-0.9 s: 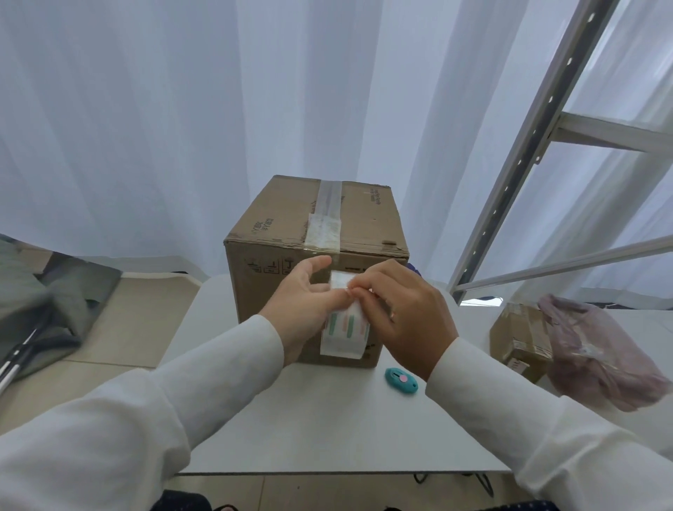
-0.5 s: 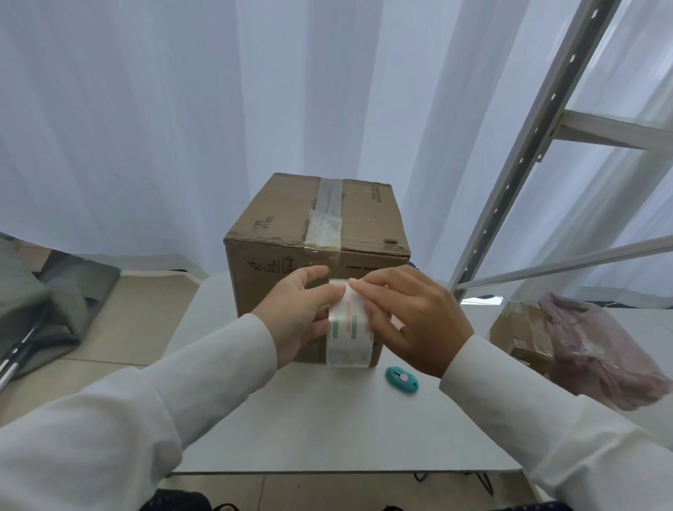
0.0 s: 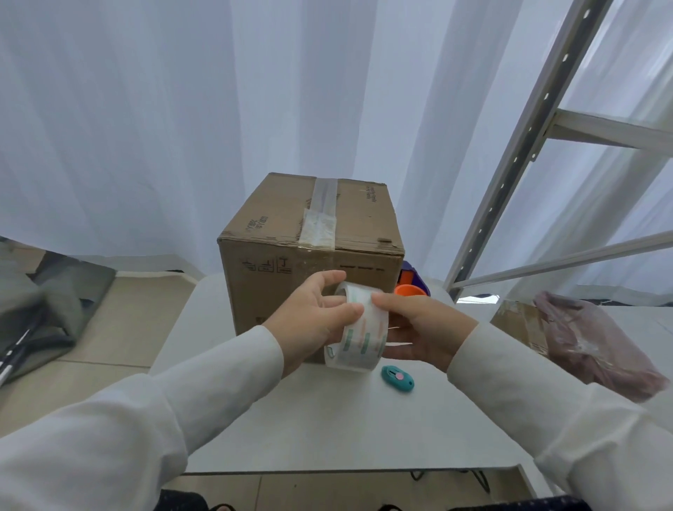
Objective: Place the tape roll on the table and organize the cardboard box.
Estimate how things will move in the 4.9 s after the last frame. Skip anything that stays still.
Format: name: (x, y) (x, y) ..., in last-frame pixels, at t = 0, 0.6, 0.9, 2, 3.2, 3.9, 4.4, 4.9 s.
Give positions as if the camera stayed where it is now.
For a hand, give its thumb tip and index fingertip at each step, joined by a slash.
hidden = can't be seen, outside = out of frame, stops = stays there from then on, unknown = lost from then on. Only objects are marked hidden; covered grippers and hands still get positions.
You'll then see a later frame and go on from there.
clear tape roll: (356, 328) (433, 331) (451, 347) hidden (416, 350) stops
small teal box cutter: (397, 378) (397, 378) (397, 378) (394, 373) (458, 376) (458, 381) stops
large taped cardboard box: (311, 257) (311, 257) (311, 257) (311, 257) (311, 257) (318, 266) (326, 268) (325, 271)
left hand: (362, 306)/(348, 270) (406, 357)/(406, 283) (373, 356)/(383, 327) (346, 346)/(367, 353) (351, 286)/(360, 281) (270, 266)/(258, 230) (270, 263)/(268, 236) (265, 261)/(264, 239)
right hand: (368, 297)/(373, 307) (433, 316)/(428, 311) (431, 343)/(437, 342) (390, 376)/(381, 349) (444, 364)/(461, 359) (362, 257)/(370, 231) (380, 275)/(386, 241) (379, 270)/(381, 240)

